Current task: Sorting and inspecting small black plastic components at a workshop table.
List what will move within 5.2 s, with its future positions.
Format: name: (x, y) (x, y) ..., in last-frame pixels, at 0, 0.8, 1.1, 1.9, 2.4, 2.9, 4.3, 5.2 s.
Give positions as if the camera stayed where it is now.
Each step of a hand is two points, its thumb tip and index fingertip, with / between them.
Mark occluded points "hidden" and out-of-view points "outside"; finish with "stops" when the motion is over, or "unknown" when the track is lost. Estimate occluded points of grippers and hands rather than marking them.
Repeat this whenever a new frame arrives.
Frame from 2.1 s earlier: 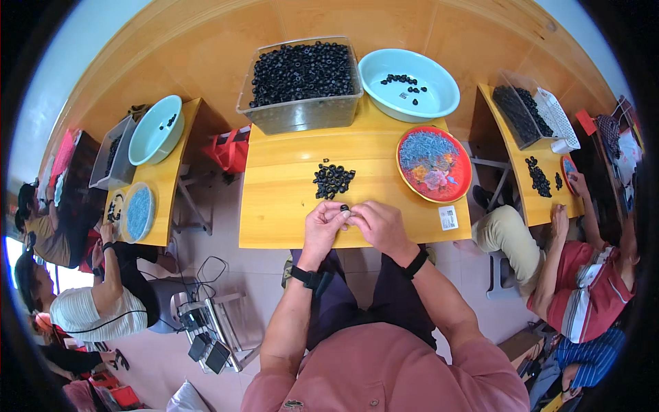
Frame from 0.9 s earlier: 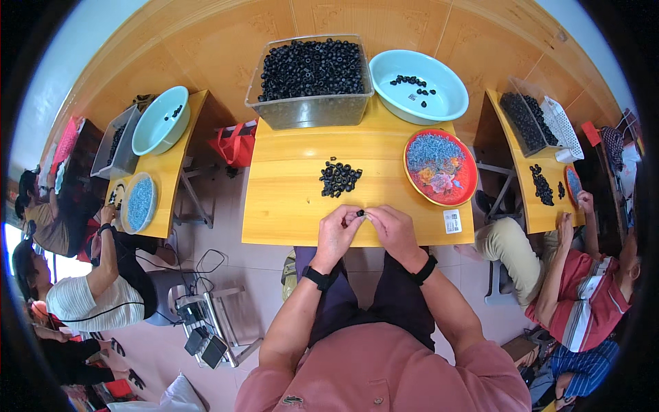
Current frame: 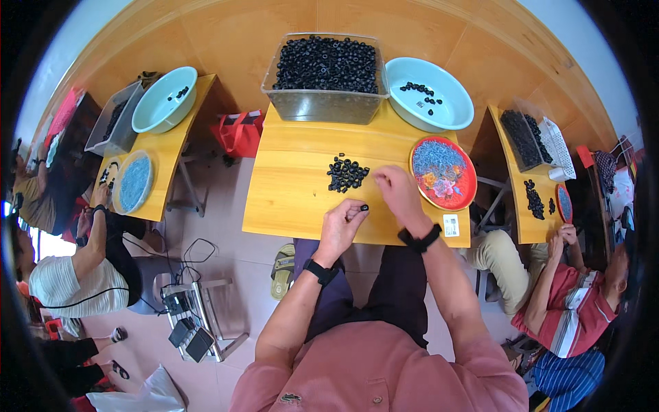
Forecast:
right hand: (379, 179)/(377, 177) (380, 189)/(380, 186) (373, 205)/(372, 199) (373, 209)/(370, 204) (374, 209)/(373, 204) (373, 211)/(372, 207) (370, 206)/(374, 202) (363, 213)/(366, 211)

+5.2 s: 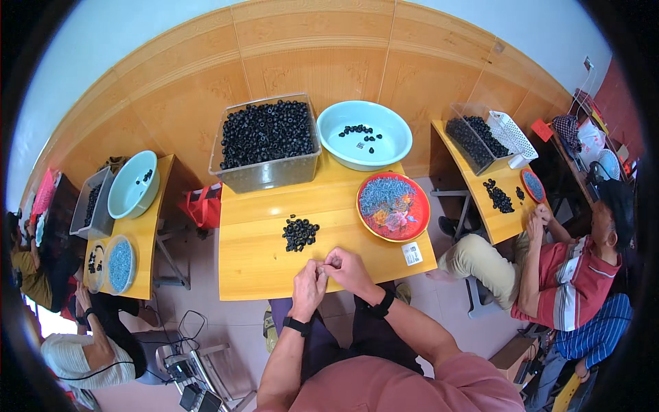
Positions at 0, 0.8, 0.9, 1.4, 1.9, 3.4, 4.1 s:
small black plastic cap: hidden hidden hidden (315, 242) (319, 258) stops
left hand: (326, 269)/(322, 264) (330, 270)/(324, 275) (329, 270)/(321, 278) (320, 262)/(315, 260) stops
right hand: (325, 264)/(328, 262) (340, 201)/(338, 194) (328, 228)/(324, 225) (316, 247)/(316, 240) (321, 256)/(316, 259) (350, 253)/(353, 249) (324, 265)/(327, 260)

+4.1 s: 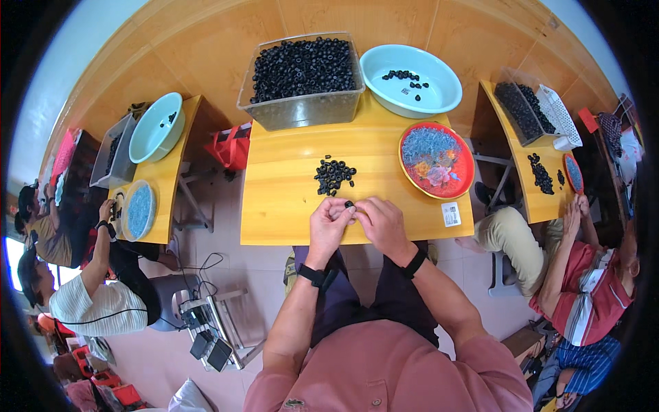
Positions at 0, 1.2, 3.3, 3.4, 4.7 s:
right hand: (357, 214)/(361, 208) (367, 210)/(364, 204) (370, 196)/(368, 193) (370, 197)/(369, 193) (369, 207)/(367, 202)

